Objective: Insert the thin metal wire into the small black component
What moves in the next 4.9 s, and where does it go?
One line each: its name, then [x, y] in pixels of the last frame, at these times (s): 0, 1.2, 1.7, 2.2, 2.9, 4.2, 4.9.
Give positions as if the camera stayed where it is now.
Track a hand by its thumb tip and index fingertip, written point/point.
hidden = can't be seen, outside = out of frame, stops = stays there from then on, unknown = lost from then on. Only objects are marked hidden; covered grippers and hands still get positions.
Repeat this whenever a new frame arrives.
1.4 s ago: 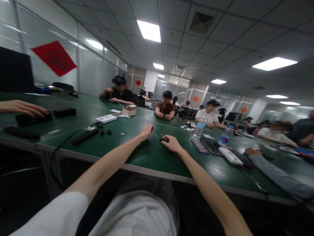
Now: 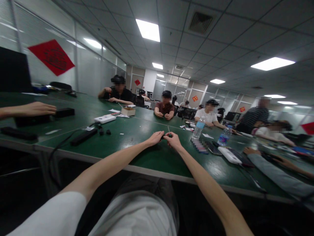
small black-handled screwdriver: [170, 134] [170, 136] [171, 134] [169, 137] [168, 138] stops
right hand: [165, 136]/[166, 136] [163, 136]/[166, 138] [166, 134]/[169, 138] [167, 137]/[169, 142] [166, 137]/[168, 141] [166, 138]/[168, 142] [166, 140]/[168, 144]

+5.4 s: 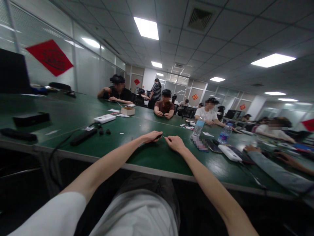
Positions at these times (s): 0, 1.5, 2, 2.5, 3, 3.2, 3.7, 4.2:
thin metal pick with black handle: [159, 137] [159, 137] [155, 132] [155, 133] [159, 136] [160, 136] stops
small black component: hidden hidden [157, 141] [157, 141] [161, 136] [161, 135] stops
left hand: [164, 132]/[162, 138] [164, 132]/[161, 138] [158, 126]/[156, 132] [158, 127]/[156, 133] [163, 131]/[161, 138] [163, 130]/[161, 137] [165, 131]/[163, 137] [165, 130]/[166, 137]
right hand: [165, 138]/[168, 141] [167, 138]/[169, 142] [166, 136]/[168, 138] [159, 141]/[160, 141] [162, 136]/[162, 137] [162, 135]/[163, 135] [162, 135]/[165, 136] [164, 134]/[167, 137]

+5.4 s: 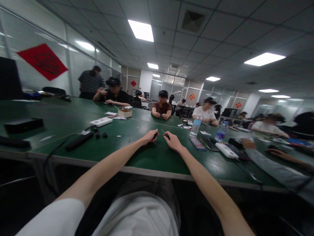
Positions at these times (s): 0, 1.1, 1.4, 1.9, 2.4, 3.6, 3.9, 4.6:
right hand: [165, 137]/[164, 136] [163, 139]/[164, 141] stops

